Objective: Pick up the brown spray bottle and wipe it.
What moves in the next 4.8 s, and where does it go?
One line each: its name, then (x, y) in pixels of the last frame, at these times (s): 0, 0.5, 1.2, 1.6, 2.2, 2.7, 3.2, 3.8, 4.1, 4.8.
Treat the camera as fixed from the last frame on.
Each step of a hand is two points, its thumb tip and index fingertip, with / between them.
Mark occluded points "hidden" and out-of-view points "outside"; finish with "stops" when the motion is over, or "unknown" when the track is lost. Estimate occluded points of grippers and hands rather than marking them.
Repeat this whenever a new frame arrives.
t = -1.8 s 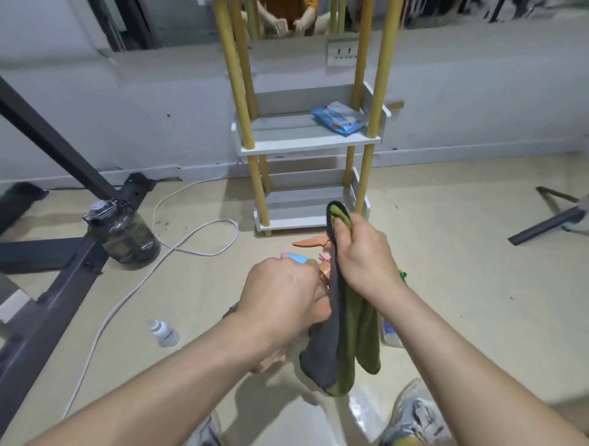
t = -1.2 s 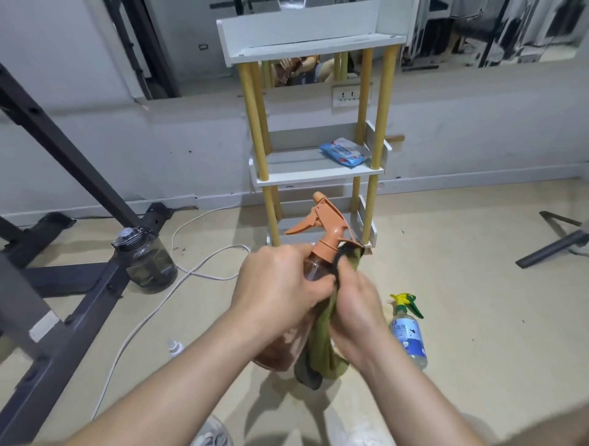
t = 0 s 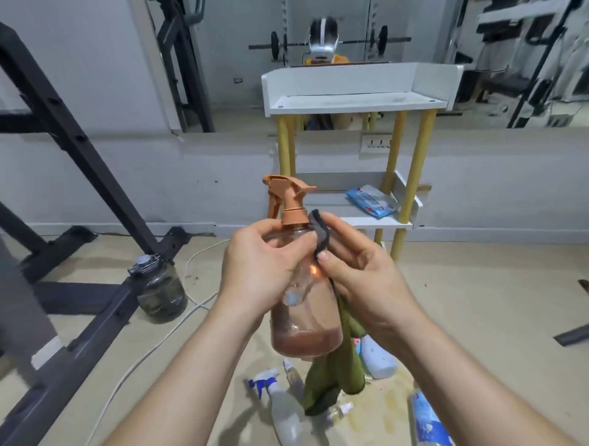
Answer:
brown spray bottle with orange trigger: (304, 276) (324, 257) (343, 259) (320, 248) (305, 253) (274, 258) (291, 267) (357, 270) (371, 271) (365, 282)
green and gray cloth: (341, 345) (293, 349) (297, 292) (328, 321) (293, 319) (283, 315) (281, 335) (321, 344) (350, 312) (348, 373)
left hand: (322, 235)/(309, 232) (292, 203)/(307, 210) (314, 233)/(306, 240) (342, 233)/(330, 227) (278, 199)/(294, 227) (266, 201)/(278, 236) (318, 263)/(293, 248) (303, 255)/(324, 284) (370, 320)/(347, 260) (395, 315)/(362, 274)
right hand: (315, 257)/(314, 216) (310, 277)/(302, 233) (317, 281)/(329, 220) (299, 271)/(322, 194) (264, 314)/(288, 249) (294, 305)/(284, 253) (291, 280)/(279, 276) (388, 188)/(369, 186) (389, 204)/(378, 196) (353, 206)/(347, 214)

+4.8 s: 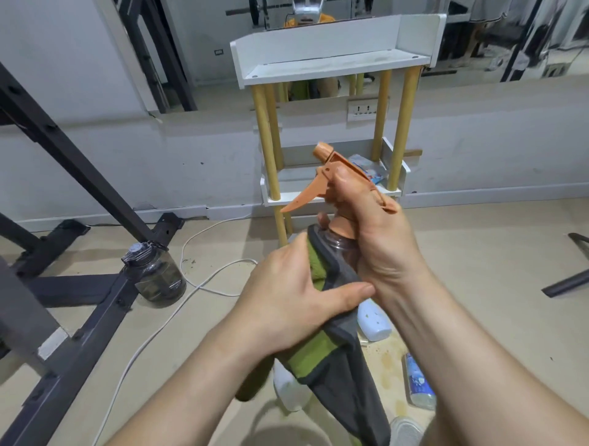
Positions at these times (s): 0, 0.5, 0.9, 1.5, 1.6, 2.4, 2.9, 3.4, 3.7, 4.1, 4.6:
brown spray bottle with orange trigger: (339, 253) (310, 248) (328, 261) (283, 304) (276, 304) (285, 304) (293, 321) (292, 331) (296, 326) (278, 315) (297, 313)
green and gray cloth: (327, 340) (315, 320) (310, 318) (265, 273) (261, 278) (261, 272) (239, 304) (241, 317) (240, 301) (222, 313) (237, 312)
left hand: (369, 282)/(340, 245) (326, 219)/(315, 237) (303, 262)/(317, 249) (275, 221)/(273, 239) (266, 214)/(273, 234) (265, 223)/(278, 224) (257, 199)/(242, 240) (257, 198)/(229, 241) (251, 192)/(236, 236) (209, 184)/(200, 228) (219, 200)/(217, 240)
right hand: (321, 176)/(317, 185) (321, 183)/(295, 187) (340, 186)/(339, 192) (284, 211)/(275, 219) (279, 211)/(268, 218) (295, 208)/(277, 217) (257, 242)/(265, 247) (263, 233)/(264, 241) (271, 242)/(261, 254) (246, 259)/(240, 267) (264, 265)/(258, 278)

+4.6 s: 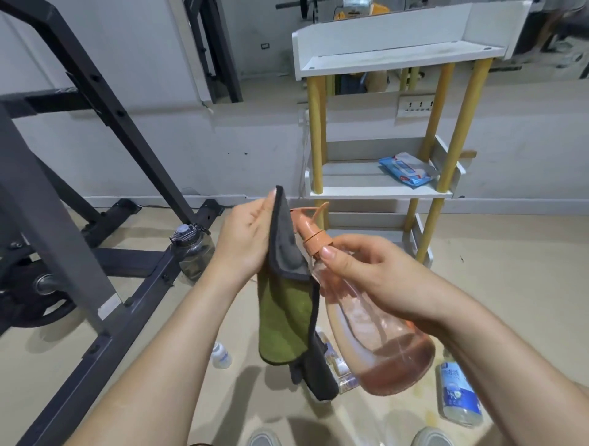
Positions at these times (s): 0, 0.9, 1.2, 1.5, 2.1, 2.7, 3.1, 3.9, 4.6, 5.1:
brown spray bottle with orange trigger: (352, 302) (333, 283) (333, 273) (351, 250) (363, 243) (338, 240) (344, 234) (347, 223) (357, 218) (362, 221)
green and gray cloth: (288, 294) (285, 279) (294, 286) (303, 320) (356, 350) (367, 271) (359, 291) (348, 326) (363, 313) (382, 322)
left hand: (282, 185)/(272, 225) (256, 189)/(280, 189) (297, 206)/(320, 218) (328, 213)/(337, 242) (390, 281)/(359, 244) (368, 271)/(328, 210) (358, 282)/(329, 215) (368, 273)/(340, 196) (372, 232)/(349, 196) (349, 209)/(343, 195)
right hand: (324, 251)/(313, 264) (319, 224)/(306, 242) (321, 212)/(311, 230) (349, 199)/(339, 203) (370, 183)/(362, 187) (349, 185)/(376, 188) (373, 184)/(354, 196) (360, 202)/(340, 205) (378, 191)/(350, 204) (395, 179)/(355, 198)

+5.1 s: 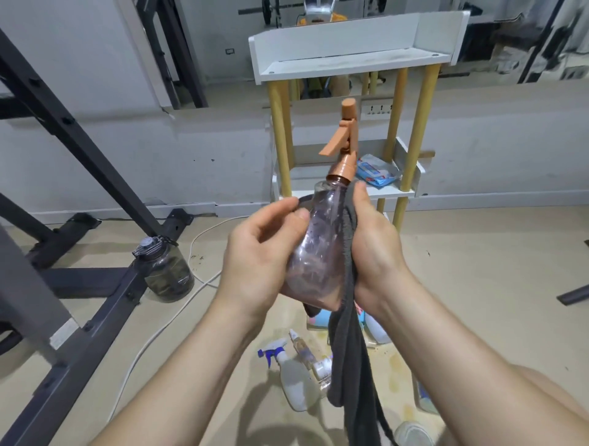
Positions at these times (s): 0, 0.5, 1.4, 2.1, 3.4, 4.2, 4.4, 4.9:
brown spray bottle with orange trigger: (324, 225) (289, 214) (270, 190) (266, 196) (315, 202) (292, 246) (299, 256) (272, 241)
green and gray cloth: (350, 326) (307, 318) (305, 304) (319, 343) (298, 291) (271, 302) (278, 277) (258, 275)
left hand: (310, 213)/(304, 200) (297, 214)/(300, 211) (306, 179)/(273, 177) (297, 183)/(277, 195) (269, 188)/(283, 203) (309, 210)/(307, 209) (318, 216)/(315, 218) (246, 170)/(263, 203)
right hand: (354, 181)/(316, 202) (313, 208)/(292, 195) (320, 210)/(305, 205) (289, 220)/(308, 189) (319, 221)/(300, 193) (300, 226)/(291, 207) (318, 216)/(301, 195) (266, 249)/(274, 228)

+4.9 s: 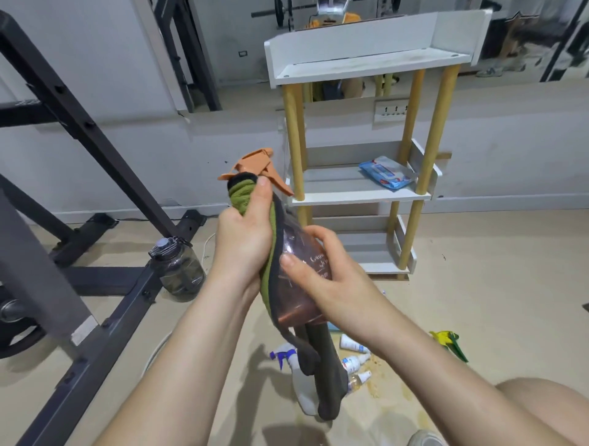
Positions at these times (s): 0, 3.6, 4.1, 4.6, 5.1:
brown spray bottle with orange trigger: (289, 246) (360, 206) (316, 220) (298, 214) (322, 218)
green and gray cloth: (274, 280) (336, 322) (367, 326) (323, 316) (342, 312)
left hand: (263, 175)/(279, 208) (384, 283)/(344, 177) (350, 252)/(337, 224) (300, 187)/(308, 202) (333, 214)/(323, 224)
right hand: (284, 256)/(290, 234) (356, 194)/(346, 200) (312, 200)/(319, 190) (321, 193)/(321, 150) (351, 182)/(326, 174)

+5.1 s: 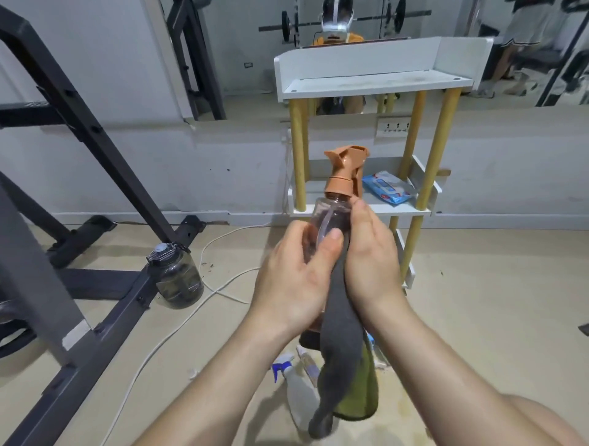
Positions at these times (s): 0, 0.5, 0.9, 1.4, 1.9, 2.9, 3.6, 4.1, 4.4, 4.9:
brown spray bottle with orange trigger: (328, 232) (349, 237) (324, 233) (312, 233) (314, 241) (302, 236) (308, 246) (309, 243) (290, 216) (315, 216)
green and gray cloth: (344, 326) (356, 355) (350, 336) (340, 337) (331, 357) (344, 341) (351, 331) (339, 323) (334, 334) (351, 332)
left hand: (339, 229)/(328, 238) (352, 232)/(340, 235) (332, 226)/(335, 225) (317, 207)/(339, 215) (317, 208)/(333, 225) (317, 203)/(323, 208) (307, 208)/(319, 214) (306, 211)/(324, 216) (312, 196)/(296, 191) (303, 178)/(319, 192)
right hand: (356, 198)/(332, 189) (366, 198)/(328, 221) (359, 208)/(361, 174) (326, 228)/(339, 175) (328, 227)/(332, 197) (337, 233)/(328, 211) (391, 201)/(355, 229) (372, 204)/(335, 201) (354, 222)/(315, 220) (293, 280)/(310, 215)

